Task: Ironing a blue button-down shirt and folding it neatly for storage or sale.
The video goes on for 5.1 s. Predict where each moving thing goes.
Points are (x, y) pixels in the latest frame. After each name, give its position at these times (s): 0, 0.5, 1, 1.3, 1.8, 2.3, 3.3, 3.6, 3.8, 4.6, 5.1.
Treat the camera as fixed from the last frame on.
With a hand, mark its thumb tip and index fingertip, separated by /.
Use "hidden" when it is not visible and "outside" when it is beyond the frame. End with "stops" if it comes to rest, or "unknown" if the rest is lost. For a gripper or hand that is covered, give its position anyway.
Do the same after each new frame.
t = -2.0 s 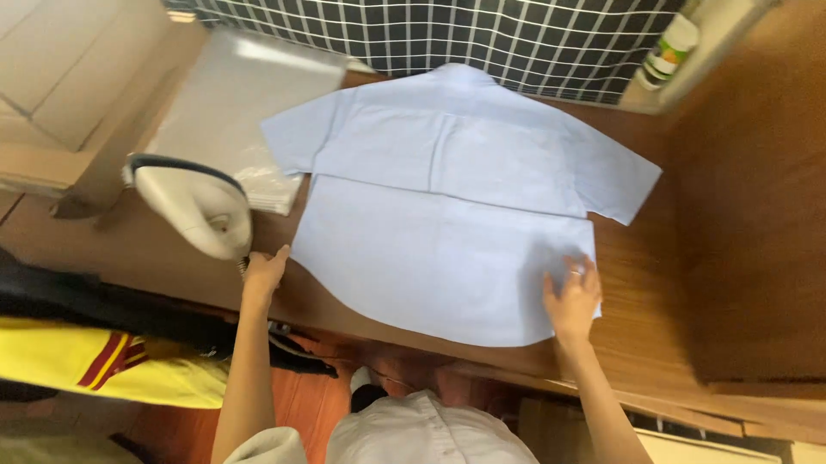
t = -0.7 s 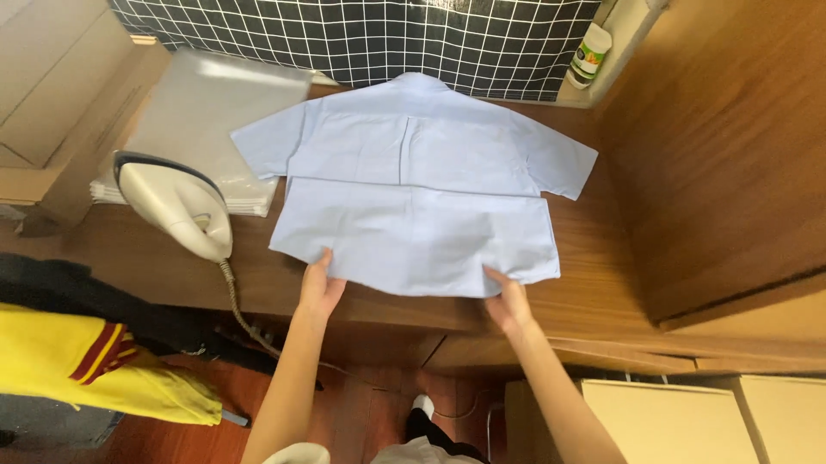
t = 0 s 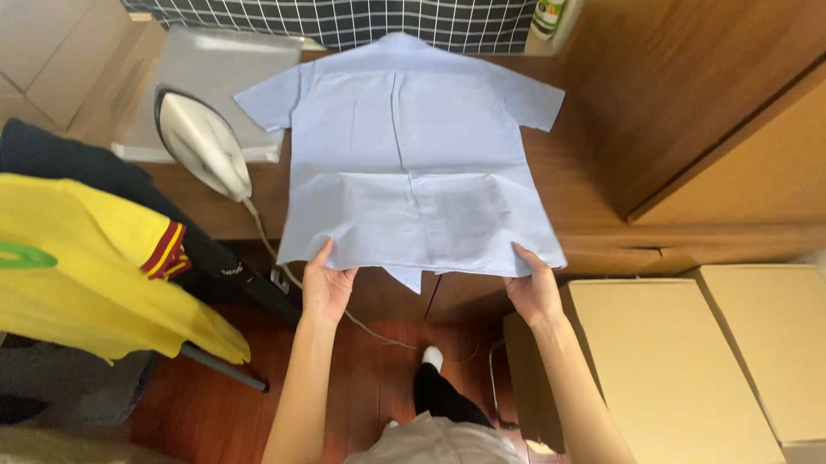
light blue button-down shirt: (410, 157) (409, 159) (409, 113) (407, 109) (405, 107) (407, 108) (408, 118) stops
left hand: (326, 235)/(335, 233) (331, 246)/(343, 246) (337, 126)/(355, 123) (336, 110)/(349, 119) (325, 148)/(307, 144) (306, 155)/(304, 162) (301, 162)/(289, 177) (296, 164)/(289, 175) (303, 162)/(287, 171) (305, 161)/(296, 177) (300, 165)/(288, 172)
right hand: (518, 239)/(515, 236) (523, 250)/(515, 251) (503, 130)/(495, 135) (477, 117)/(468, 123) (513, 172)/(530, 153) (536, 170)/(543, 166) (531, 173)/(535, 176) (524, 172)/(533, 172) (528, 170)/(538, 177) (527, 170)/(539, 185) (523, 168)/(537, 174)

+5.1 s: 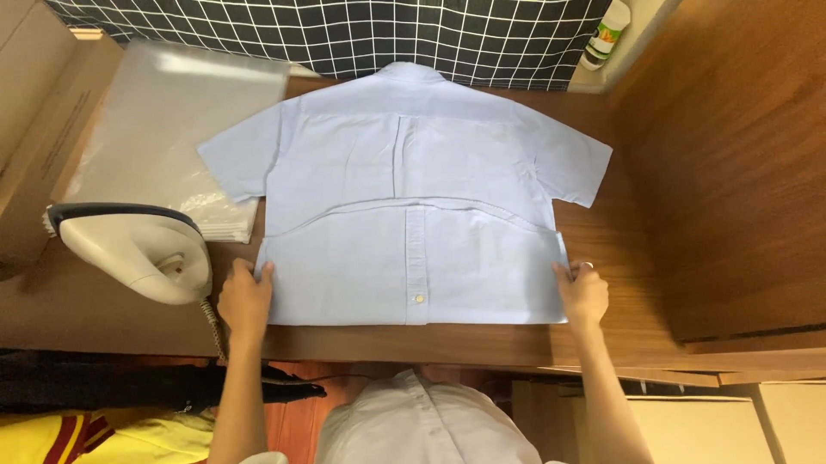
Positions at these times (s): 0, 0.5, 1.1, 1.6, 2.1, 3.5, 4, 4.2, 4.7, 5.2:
light blue button-down shirt: (410, 201) (411, 205) (410, 202) (409, 200) (407, 194) (409, 186) (402, 180) (409, 183) (445, 191) (443, 190)
left hand: (267, 267)/(252, 272) (396, 262)/(389, 237) (345, 249)/(329, 225) (414, 239)/(406, 213) (321, 197)/(304, 173) (318, 165)/(317, 151) (296, 202)/(283, 212) (319, 215)/(312, 206) (397, 238)/(388, 233) (369, 218)/(365, 200)
right hand: (554, 266)/(570, 271) (439, 261)/(444, 235) (506, 252)/(525, 231) (445, 235)/(460, 209) (412, 206)/(423, 184) (312, 141)/(333, 147) (320, 116)/(342, 124) (338, 102)/(361, 110) (430, 140)/(458, 148) (421, 146)/(463, 157)

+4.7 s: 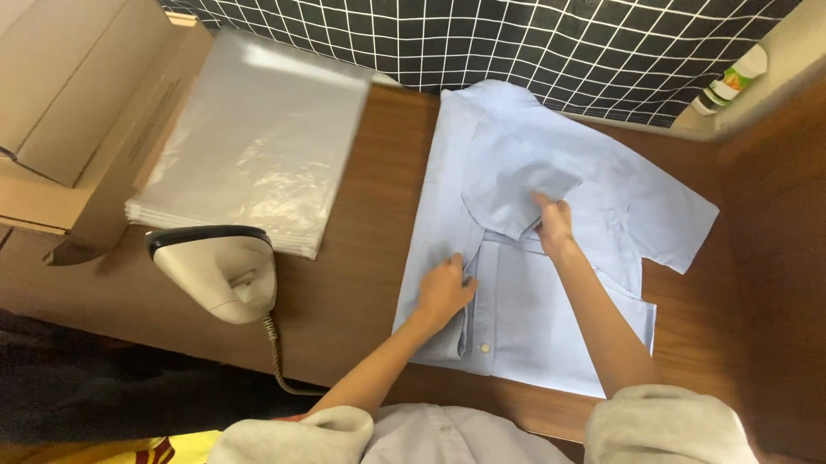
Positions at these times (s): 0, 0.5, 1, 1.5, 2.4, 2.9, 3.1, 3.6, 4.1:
left hand: (471, 281)/(460, 274) (445, 258)/(444, 238) (432, 268)/(437, 242) (440, 290)/(438, 264) (459, 224)/(457, 203) (471, 171)/(463, 151) (475, 141)/(466, 123) (484, 134)/(476, 111) (493, 136)/(488, 111)
right hand: (522, 181)/(547, 189) (516, 190)/(554, 203) (424, 320)/(435, 257) (429, 372)/(433, 287) (469, 260)/(471, 242) (533, 214)/(560, 213) (536, 212)/(566, 213) (537, 207)/(556, 219) (545, 209)/(545, 221)

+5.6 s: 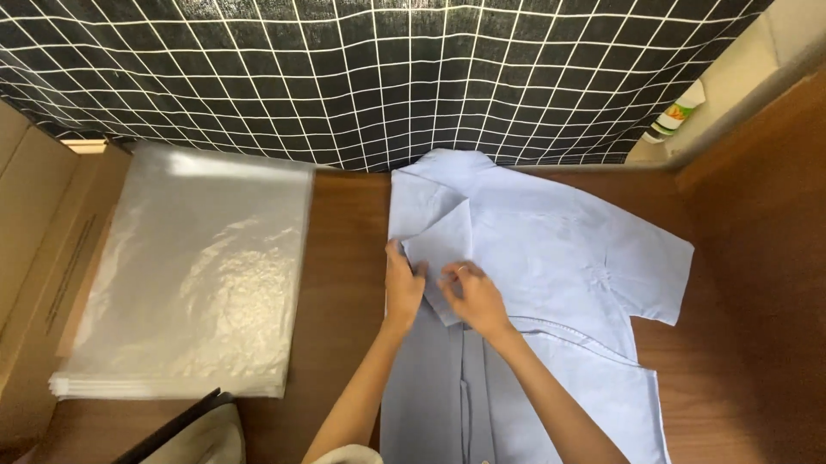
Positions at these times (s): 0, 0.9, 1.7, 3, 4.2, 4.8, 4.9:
light blue button-down shirt: (511, 316) (513, 310) (503, 326) (484, 342) (474, 330) (482, 341) (483, 341)
left hand: (421, 266)/(398, 241) (477, 305)/(434, 251) (621, 396)/(596, 392) (531, 399)/(531, 391) (498, 392)/(492, 373) outside/(521, 417) outside/(512, 410)
right hand: (442, 285)/(443, 273) (440, 240)/(454, 206) (633, 438)/(643, 429) (532, 256)/(530, 250) (510, 424)/(509, 389) outside/(505, 445) outside/(508, 445)

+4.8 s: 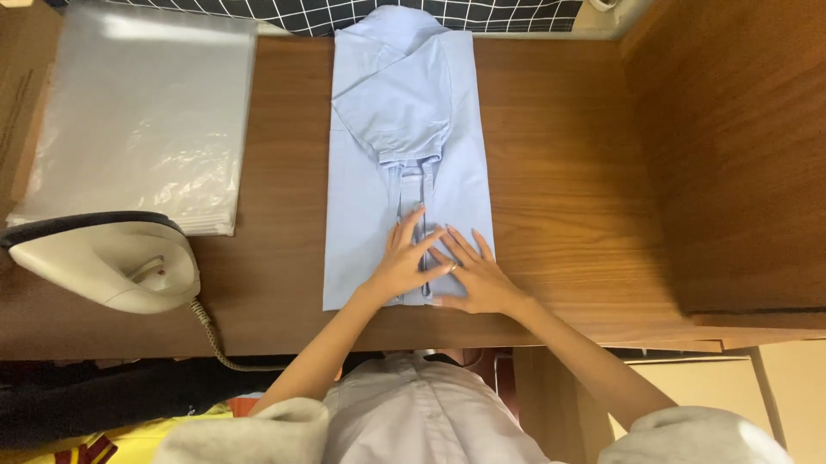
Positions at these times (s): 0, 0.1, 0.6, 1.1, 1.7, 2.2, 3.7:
light blue button-down shirt: (408, 162) (409, 162) (407, 169) (404, 190) (406, 158) (409, 154) (408, 165)
left hand: (452, 272)/(445, 233) (442, 284)/(438, 231) (445, 222)/(434, 201) (421, 169)/(417, 179) (357, 105)/(331, 93) (370, 105)/(355, 103) (423, 103)/(413, 84)
right hand: (434, 306)/(428, 252) (439, 317)/(429, 250) (464, 213)/(466, 204) (451, 182)/(454, 175) (434, 91)/(442, 69) (438, 79)/(451, 57) (406, 159)/(428, 111)

